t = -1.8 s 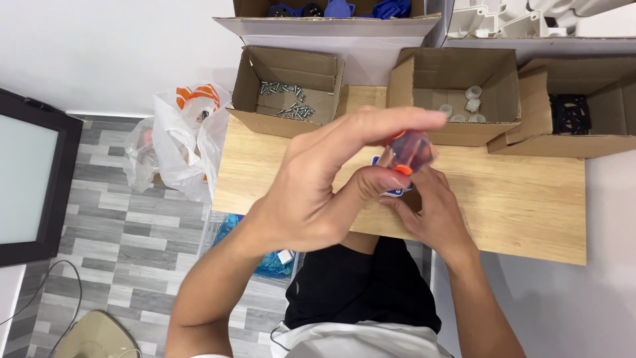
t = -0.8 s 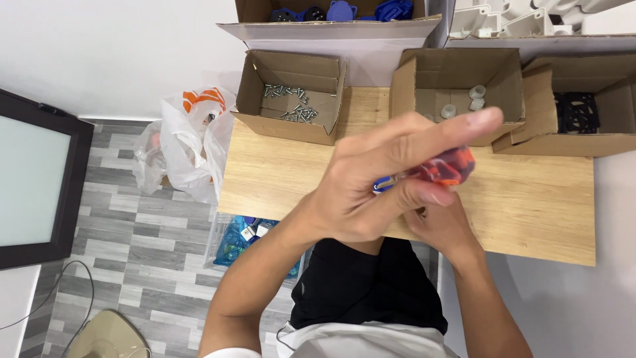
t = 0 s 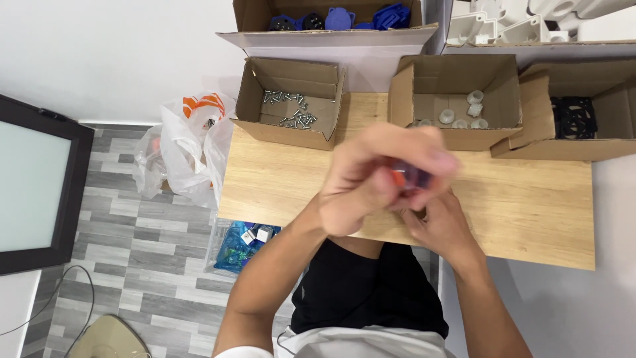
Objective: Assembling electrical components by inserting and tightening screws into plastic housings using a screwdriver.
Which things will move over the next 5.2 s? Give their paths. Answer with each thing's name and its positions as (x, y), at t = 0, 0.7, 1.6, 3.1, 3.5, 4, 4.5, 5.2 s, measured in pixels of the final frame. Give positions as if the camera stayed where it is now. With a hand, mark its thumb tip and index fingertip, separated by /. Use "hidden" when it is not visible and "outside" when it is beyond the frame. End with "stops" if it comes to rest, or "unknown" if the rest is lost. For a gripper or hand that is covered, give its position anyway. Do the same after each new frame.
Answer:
orange-handled screwdriver: (407, 179) (173, 112) (247, 73) (319, 227) (328, 229) (331, 230) (331, 228) (330, 235)
small silver screw: hidden hidden hidden (427, 234) (426, 239) (433, 239) (434, 238) (427, 247)
left hand: (391, 180)/(440, 170) (167, 107)/(87, 56) (259, 81)/(231, 67) (268, 231)/(240, 216) (279, 229)/(252, 215) (281, 229)/(255, 213) (282, 228)/(256, 213) (282, 237)/(255, 218)
right hand: (404, 209)/(404, 209) (389, 209)/(400, 171) (388, 201)/(393, 165) (424, 245)/(428, 213) (422, 249)/(420, 231) (433, 247)/(438, 245) (430, 247)/(436, 243) (425, 254)/(428, 251)

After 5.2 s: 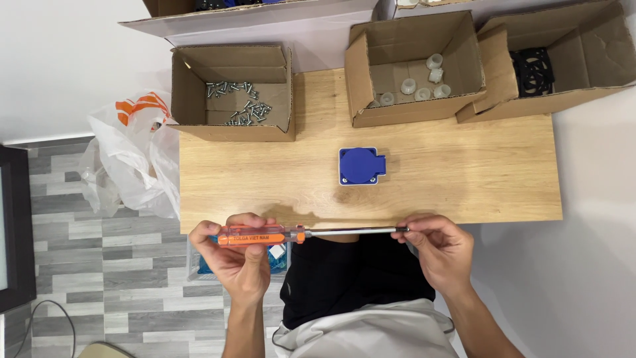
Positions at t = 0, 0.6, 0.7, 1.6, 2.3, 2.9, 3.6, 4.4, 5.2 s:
orange-handled screwdriver: (308, 234) (282, 256) (324, 273) (541, 204) (462, 108) (426, 119) (414, 132) (401, 122) (395, 136)
blue socket with white housing: (361, 166) (361, 166) (361, 166) (362, 163) (364, 176) (361, 186) stops
small silver screw: (409, 230) (359, 268) (349, 290) (402, 212) (363, 164) (368, 177) stops
left hand: (256, 248)/(221, 232) (266, 267)/(225, 243) (338, 279)/(331, 253) (392, 195)/(363, 140) (384, 189)/(370, 155) (392, 212)/(371, 169) (388, 206)/(371, 168) stops
right hand: (409, 234)/(411, 230) (396, 274)/(400, 241) (408, 291)/(411, 253) (590, 213)/(610, 159) (456, 125)/(599, 11) (441, 136)/(475, 46) (449, 132)/(420, 60) (420, 120)/(396, 48) (416, 133)/(380, 79)

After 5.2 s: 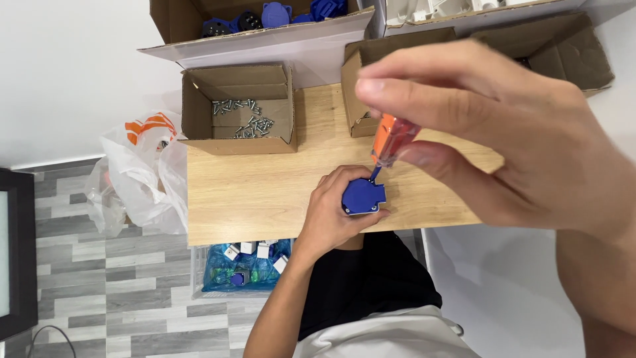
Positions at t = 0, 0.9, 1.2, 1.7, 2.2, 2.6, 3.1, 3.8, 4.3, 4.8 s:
orange-handled screwdriver: (391, 141) (396, 133) (391, 146) (385, 132) (393, 143) (390, 143) (400, 145) (399, 154) (397, 158) (399, 147)
right hand: (408, 138)/(375, 93) (395, 140)/(368, 82) (399, 142)/(361, 110) (385, 145)/(359, 74) (362, 161)/(365, 108) (391, 152)/(360, 98) (366, 163)/(365, 112) (365, 163)/(364, 117) (394, 162)/(363, 125) (395, 156)/(362, 105)

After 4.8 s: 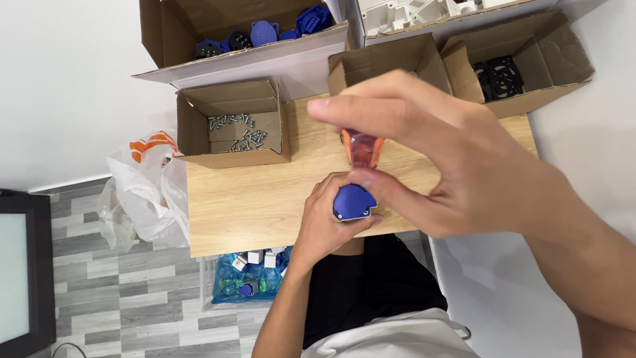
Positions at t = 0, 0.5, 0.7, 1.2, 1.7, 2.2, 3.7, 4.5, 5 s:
orange-handled screwdriver: (362, 152) (369, 157) (373, 165) (370, 159) (361, 146) (368, 164) (347, 166) (359, 180) (407, 148)
blue socket with white housing: (354, 202) (354, 203) (353, 206) (354, 203) (354, 203) (353, 206) (357, 204) (360, 206) (364, 191)
left hand: (380, 218)/(360, 181) (381, 216)/(359, 181) (380, 217)/(361, 182) (382, 217)/(361, 181) (380, 217)/(359, 181) (380, 217)/(360, 180) (383, 215)/(358, 184) (385, 213)/(349, 190) (384, 210)/(362, 173)
right hand: (362, 161)/(320, 115) (339, 173)/(337, 124) (343, 189)/(334, 133) (370, 167)/(335, 127) (361, 165)/(327, 104) (344, 186)/(332, 137) (349, 171)/(310, 123) (350, 182)/(342, 134) (396, 164)/(417, 81)

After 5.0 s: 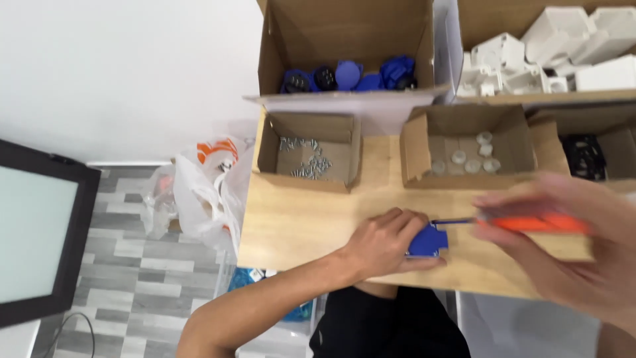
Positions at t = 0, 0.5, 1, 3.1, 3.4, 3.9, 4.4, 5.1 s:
orange-handled screwdriver: (507, 222) (501, 161) (365, 130) (583, 90) (598, 79) hidden hidden (495, 156)
blue socket with white housing: (425, 241) (444, 230) (438, 230) (436, 223) stops
small silver screw: (434, 223) (452, 208) (447, 210) (453, 215) stops
small silver screw: hidden hidden hidden (382, 89) (390, 83) (379, 83) (414, 137) (445, 186)
left hand: (444, 265)/(426, 222) (454, 246)/(447, 207) (442, 243)/(440, 212) (441, 64)/(443, 41) (432, 76)/(443, 52) (402, 91)/(412, 62) (457, 150)/(455, 15) (484, 95)/(480, 48)
right hand: (483, 230)/(540, 167) (550, 119)/(531, 135) (379, 139)/(361, 152) outside outside unknown

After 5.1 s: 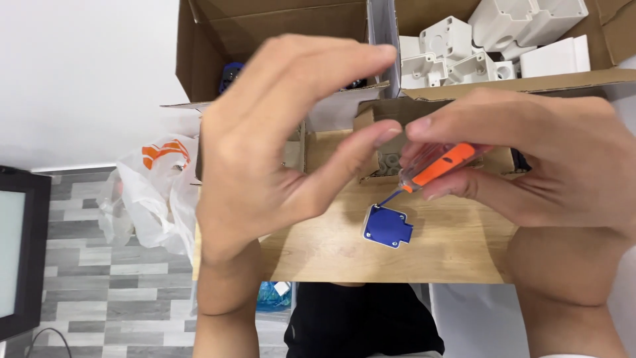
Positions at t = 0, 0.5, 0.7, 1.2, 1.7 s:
orange-handled screwdriver: (425, 172) (418, 181) (420, 191) (430, 162) (446, 167)
small silver screw: (402, 217) (402, 217) (407, 223) (414, 210) (413, 212)
small silver screw: (377, 208) (389, 212) (395, 214) (395, 192) (382, 189)
left hand: (395, 117)/(383, 62) (379, 232)/(375, 193) (392, 269)/(389, 194) (399, 253)/(406, 202) (386, 244)/(391, 194)
right hand: (430, 188)/(420, 130) (431, 183)/(393, 154) (451, 184)/(397, 157) (447, 170)/(424, 132) (443, 183)/(428, 126)

